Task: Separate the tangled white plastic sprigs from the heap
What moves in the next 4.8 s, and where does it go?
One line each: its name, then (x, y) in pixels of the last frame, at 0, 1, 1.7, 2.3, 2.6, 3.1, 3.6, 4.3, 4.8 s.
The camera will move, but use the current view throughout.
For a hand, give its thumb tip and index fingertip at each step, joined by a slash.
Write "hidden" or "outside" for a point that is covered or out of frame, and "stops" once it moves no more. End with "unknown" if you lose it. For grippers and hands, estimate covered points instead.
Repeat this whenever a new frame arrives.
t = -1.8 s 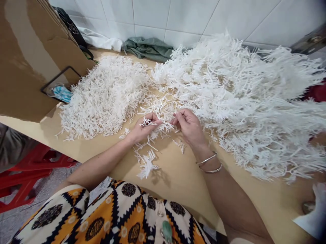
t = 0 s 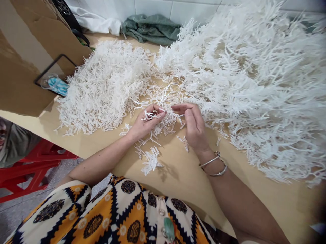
left hand: (167, 113)/(162, 115) (169, 116)/(163, 118) (163, 112)/(159, 113) (164, 113)/(161, 115) (164, 112)/(161, 116) (161, 107)/(157, 109) (164, 109)/(159, 112) (159, 102)/(153, 107) (170, 112)/(166, 113)
right hand: (184, 110)/(176, 108) (172, 114)/(173, 114) (177, 111)/(174, 104) (169, 116)/(167, 121) (174, 113)/(172, 122) (173, 114)/(170, 106) (166, 120)/(165, 124) (170, 120)/(167, 121) (164, 121)/(164, 121)

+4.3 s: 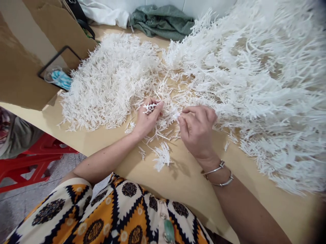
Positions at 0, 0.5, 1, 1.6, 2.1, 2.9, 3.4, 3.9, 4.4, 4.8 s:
tangled white plastic sprig: (166, 115) (167, 120) (168, 113) (170, 115) (177, 113) (178, 116) (178, 117) (183, 122) (183, 117) (176, 121)
left hand: (166, 101)/(159, 105) (179, 113)/(173, 113) (168, 102)/(162, 106) (164, 100)/(172, 105) (167, 108)/(179, 100) (174, 118)/(174, 105) (170, 108)/(169, 104) (180, 119)/(165, 117) (177, 119)/(177, 120) (182, 119)/(174, 120)
right hand: (177, 121)/(174, 121) (171, 121)/(170, 121) (166, 133)/(165, 137) (181, 119)/(184, 101) (199, 110)/(198, 106) (207, 105)/(206, 101) (198, 114)/(194, 103) (186, 116)/(197, 97) (192, 111)/(197, 105) (181, 117)/(186, 107)

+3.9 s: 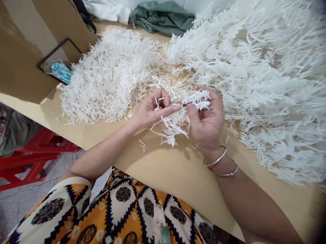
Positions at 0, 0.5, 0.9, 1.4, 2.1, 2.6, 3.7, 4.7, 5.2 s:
tangled white plastic sprig: (184, 112) (184, 109) (177, 113) (176, 117) (173, 119) (172, 121) (176, 120) (178, 120) (180, 112)
left hand: (182, 107)/(167, 108) (179, 109)/(178, 112) (184, 109)/(175, 112) (180, 111)/(176, 111) (180, 114)/(167, 120) (176, 114)/(167, 118) (186, 122)/(177, 126) (187, 125)/(177, 128) (181, 111)/(177, 109)
right hand: (187, 107)/(199, 87) (193, 103)/(197, 98) (181, 110)/(187, 100) (182, 109)/(181, 104) (177, 111)/(181, 111) (173, 108)/(179, 112) (186, 106)/(188, 108) (185, 109)/(189, 113) (191, 105)/(188, 106)

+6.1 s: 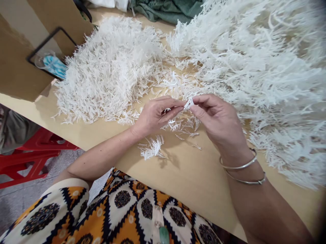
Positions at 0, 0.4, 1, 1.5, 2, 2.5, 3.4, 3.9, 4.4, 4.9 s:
tangled white plastic sprig: (183, 114) (182, 117) (184, 124) (184, 125) (185, 128) (185, 121) (183, 120) (187, 119) (185, 117) (183, 121)
left hand: (185, 110)/(187, 107) (183, 111)/(183, 113) (188, 119)/(181, 123) (190, 119)/(182, 119) (190, 123)/(182, 125) (191, 118)/(182, 118) (188, 113)/(181, 116) (191, 114)/(182, 116) (189, 110)/(183, 113) (191, 115)/(182, 118)
right hand: (189, 107)/(188, 102) (188, 111)/(182, 108) (202, 99)/(199, 102) (190, 119)/(187, 119) (204, 106)/(202, 106) (197, 113)/(189, 114) (195, 110)/(191, 109) (208, 103)/(201, 100) (197, 113)/(198, 113) (195, 110)/(194, 110)

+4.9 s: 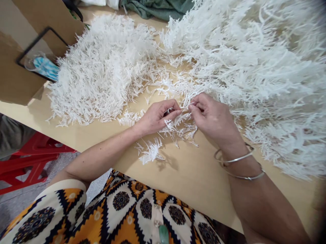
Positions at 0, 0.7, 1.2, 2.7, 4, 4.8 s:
tangled white plastic sprig: (179, 119) (180, 114) (180, 115) (177, 116) (177, 117) (175, 114)
left hand: (186, 112)/(177, 116) (181, 105)/(176, 109) (188, 116)/(174, 120) (185, 111)/(169, 118) (185, 115)/(171, 121) (185, 106)/(173, 114)
right hand: (190, 107)/(190, 107) (197, 103)/(191, 104) (192, 105)/(190, 109) (187, 104)/(187, 110) (187, 103)/(184, 108) (201, 97)/(202, 96)

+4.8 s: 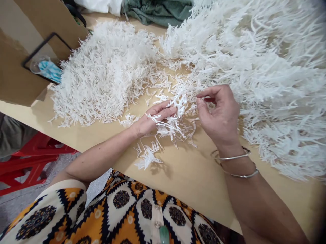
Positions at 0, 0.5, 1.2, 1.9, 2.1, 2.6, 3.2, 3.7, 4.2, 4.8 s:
tangled white plastic sprig: (174, 115) (175, 113) (177, 116) (174, 116) (177, 120) (171, 113) (172, 116) (172, 113) (171, 113) (170, 110)
left hand: (183, 108)/(172, 116) (185, 114)/(178, 113) (186, 117)/(176, 121) (181, 111)/(172, 116) (187, 122)/(175, 123) (182, 106)/(175, 109) (181, 108)/(167, 112) (179, 99)/(172, 108) (183, 104)/(170, 111) (171, 95)/(165, 103)
right hand: (199, 99)/(199, 98) (185, 106)/(185, 109) (194, 101)/(200, 108) (183, 109)/(180, 114) (186, 108)/(184, 112) (188, 103)/(180, 104) (180, 109)/(181, 114) (188, 105)/(191, 109) (179, 111)/(179, 111) (183, 109)/(183, 114)

